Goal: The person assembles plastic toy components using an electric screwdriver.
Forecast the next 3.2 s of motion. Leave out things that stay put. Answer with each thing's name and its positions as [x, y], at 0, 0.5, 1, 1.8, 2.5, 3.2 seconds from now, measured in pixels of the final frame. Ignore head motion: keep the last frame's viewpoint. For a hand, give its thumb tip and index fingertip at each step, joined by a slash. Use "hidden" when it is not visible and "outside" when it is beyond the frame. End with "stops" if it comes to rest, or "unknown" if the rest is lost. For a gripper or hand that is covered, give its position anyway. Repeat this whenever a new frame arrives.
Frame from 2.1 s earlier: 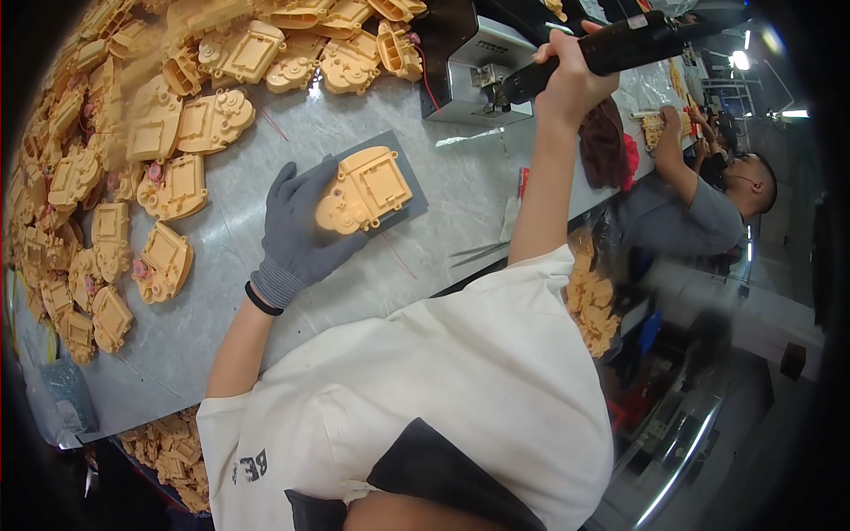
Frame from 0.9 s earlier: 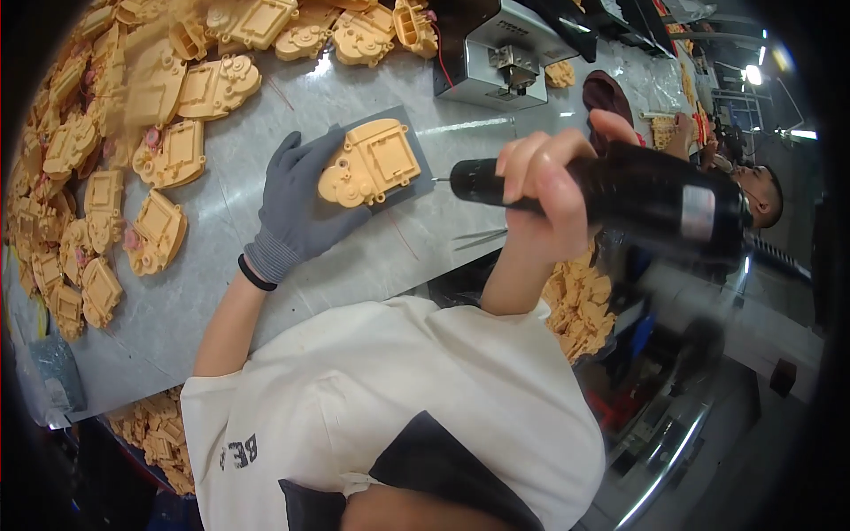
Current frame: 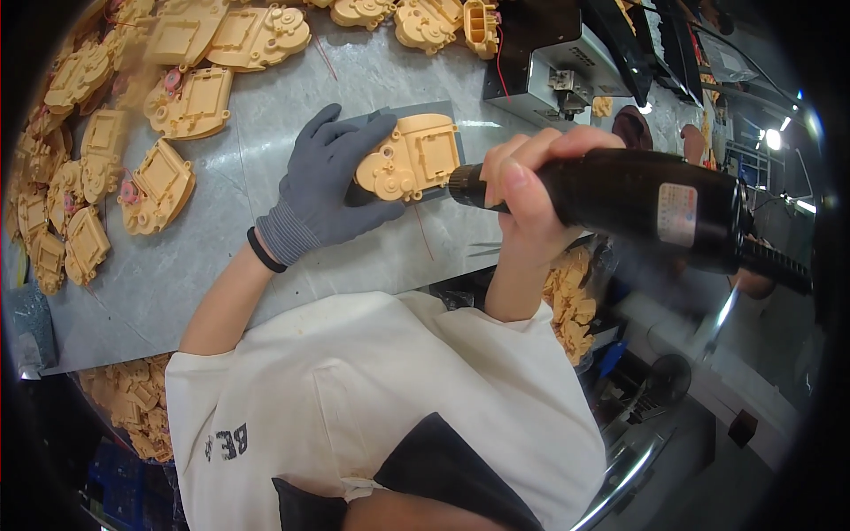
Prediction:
black electric screwdriver: [604, 196] [543, 449] [551, 439] [672, 104] [676, 117] [582, 262]
right hand: [505, 163]/[563, 134] [610, 468]/[664, 465] [600, 476]/[642, 478] [647, 74]/[665, 72] [656, 84]/[680, 80] [493, 239]/[580, 158]

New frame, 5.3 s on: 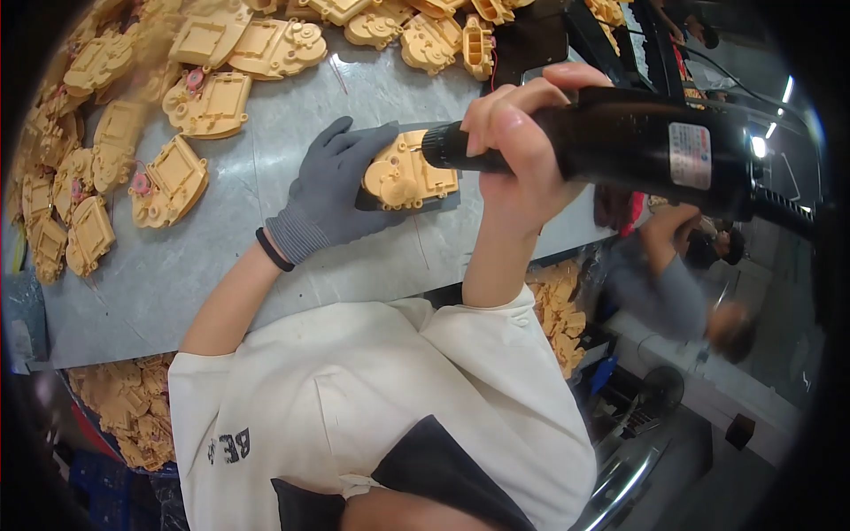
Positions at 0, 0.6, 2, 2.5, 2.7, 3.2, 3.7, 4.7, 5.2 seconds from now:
black electric screwdriver: [591, 143] [536, 81] [606, 238] [593, 235] [603, 239] [657, 137] [633, 157] [582, 202] [653, 127]
yellow plastic toy housing: [169, 182] [169, 182] [168, 178] [411, 159] [411, 160] [408, 179] [392, 171] [411, 171] [407, 171]
left hand: [399, 209]/[397, 126] [396, 213]/[395, 124] [185, 202]/[150, 160] [398, 152]/[410, 108] [417, 167]/[430, 110] [413, 219]/[437, 135] [392, 213]/[394, 144] [394, 214]/[397, 145] [391, 213]/[391, 140]
right hand: [509, 114]/[556, 60] [431, 77]/[479, 47] [619, 223]/[634, 199] [598, 219]/[615, 194] [611, 221]/[629, 198] [645, 102]/[667, 99] [620, 136]/[642, 125] [490, 178]/[546, 154] [643, 97]/[666, 94]

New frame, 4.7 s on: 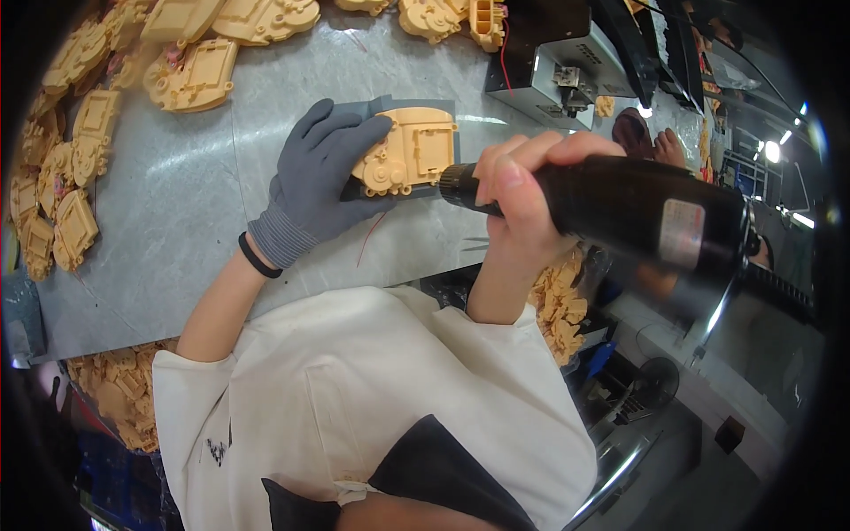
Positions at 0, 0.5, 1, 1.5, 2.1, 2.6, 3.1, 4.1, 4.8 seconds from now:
black electric screwdriver: [598, 203] [676, 120] [632, 213] [573, 214] [558, 240] [552, 234] [514, 263] [673, 114] [671, 106]
left hand: [385, 197]/[389, 123] [383, 196]/[382, 118] [390, 208]/[381, 130] [379, 210]/[373, 191] [387, 216]/[387, 182] [387, 197]/[386, 128] [385, 199]/[385, 129] [369, 194]/[373, 127] [381, 192]/[372, 121]
right hand: [490, 167]/[559, 143] [667, 86]/[692, 86] [631, 189]/[669, 151] [567, 208]/[623, 123] [522, 220]/[592, 148] [487, 204]/[568, 144] [411, 216]/[480, 174] [650, 78]/[671, 81] [646, 72]/[671, 76]

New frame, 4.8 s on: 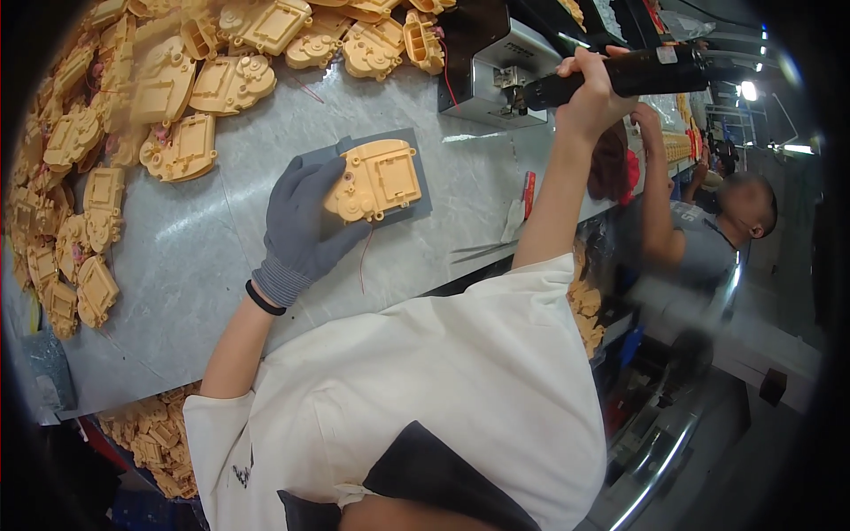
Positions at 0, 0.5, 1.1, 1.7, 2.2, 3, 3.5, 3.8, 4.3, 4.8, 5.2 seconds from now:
black electric screwdriver: [615, 78] [515, 101] [460, 68] [607, 340] [579, 480] [631, 436] [629, 308] [544, 194] [555, 203] [573, 217] [567, 207]
yellow plastic toy housing: [373, 179] [371, 182] [371, 183] [390, 183] [351, 214] hidden hidden hidden hidden hidden hidden
yellow plastic toy housing: [96, 291] [96, 291] [96, 291] [96, 291] [96, 291] [96, 291] [109, 301] [378, 196] [387, 191] [392, 189] [382, 199]
left hand: [363, 223]/[342, 161] [364, 219]/[339, 152] [367, 218]/[343, 152] [383, 196]/[355, 135] [330, 240]/[317, 201] [103, 325]/[61, 335] [127, 299]/[84, 277] [379, 223]/[374, 137] [384, 228]/[391, 151] [394, 223]/[398, 151] [367, 225]/[385, 159]
right hand: [582, 53]/[608, 48] [420, 98]/[464, 22] [349, 92]/[391, 46] [637, 390]/[714, 370] [638, 454]/[693, 450] [709, 415]/[717, 416] [673, 335]/[689, 322] [518, 178]/[550, 144] [533, 187]/[564, 157] [564, 194]/[595, 170] [554, 186]/[581, 162]

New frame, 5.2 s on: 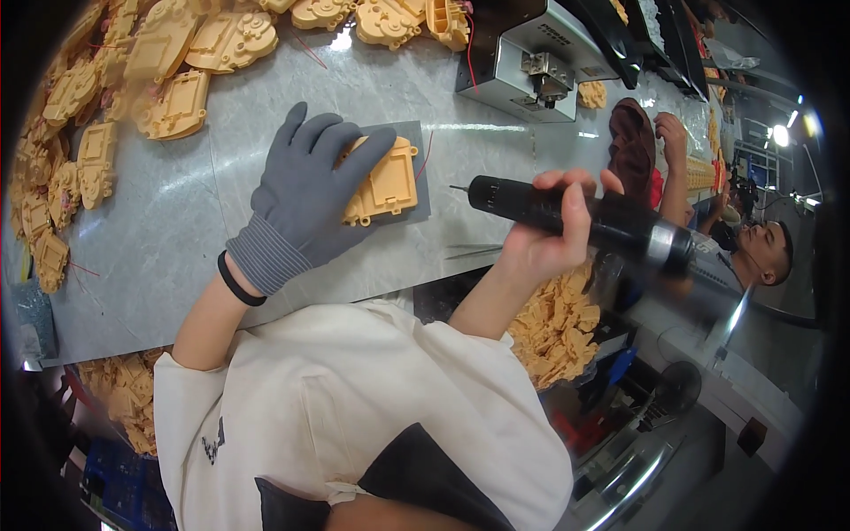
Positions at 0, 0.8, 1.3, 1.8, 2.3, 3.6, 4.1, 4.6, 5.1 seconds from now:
black electric screwdriver: [584, 219] [594, 213] [657, 101] [569, 252] [539, 192] [478, 242] [424, 229] [681, 151] [581, 230]
yellow plastic toy housing: [376, 179] [380, 178] [375, 146] [370, 155] [369, 156] [371, 159] [370, 156] [372, 163] [378, 165]
left hand: [358, 206]/[385, 135] [366, 219]/[396, 136] [362, 195]/[344, 118] [362, 198]/[350, 123] [361, 200]/[349, 125] [366, 210]/[353, 127] [366, 205]/[352, 126] [364, 207]/[358, 127] [362, 206]/[360, 128]
right hand: [574, 193]/[608, 170] [593, 180]/[621, 158] [645, 59]/[671, 61] [508, 226]/[604, 156] [440, 160]/[524, 114] [387, 237]/[471, 161] [347, 221]/[379, 155] [670, 108]/[711, 110] [541, 204]/[625, 142]

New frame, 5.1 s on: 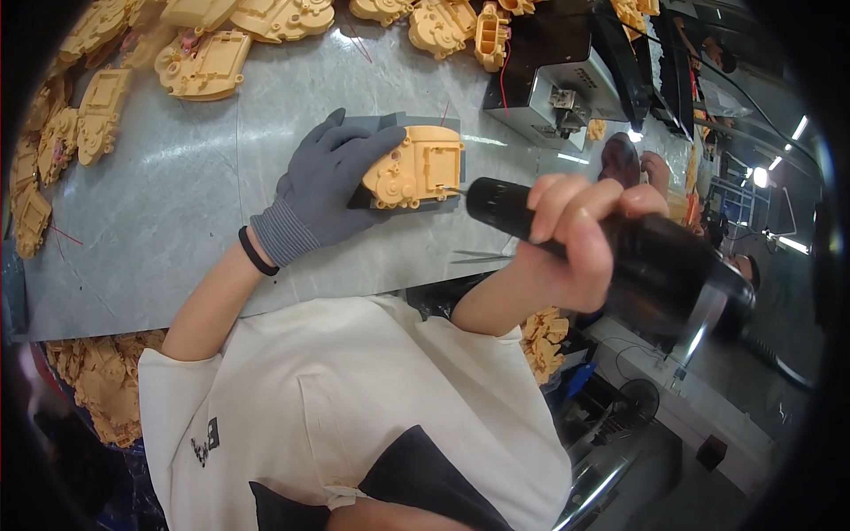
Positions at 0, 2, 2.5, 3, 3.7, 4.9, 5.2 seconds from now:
black electric screwdriver: [611, 246] [593, 245] [577, 254] [534, 213] [540, 212] [569, 232] [572, 236]
yellow plastic toy housing: [31, 219] [31, 219] hidden [369, 162] hidden [337, 160] [347, 158]
gray plastic assembly jig: [405, 162] [405, 162] [405, 162] [405, 162] [333, 149] [350, 159] [356, 152]
left hand: [383, 203]/[401, 128] [61, 333]/[38, 370] unknown
right hand: [586, 223]/[648, 187] [610, 235]/[624, 211] [585, 244]/[603, 221] [521, 190]/[549, 171] [530, 198]/[554, 174] [570, 212]/[590, 193] [573, 214]/[594, 196]

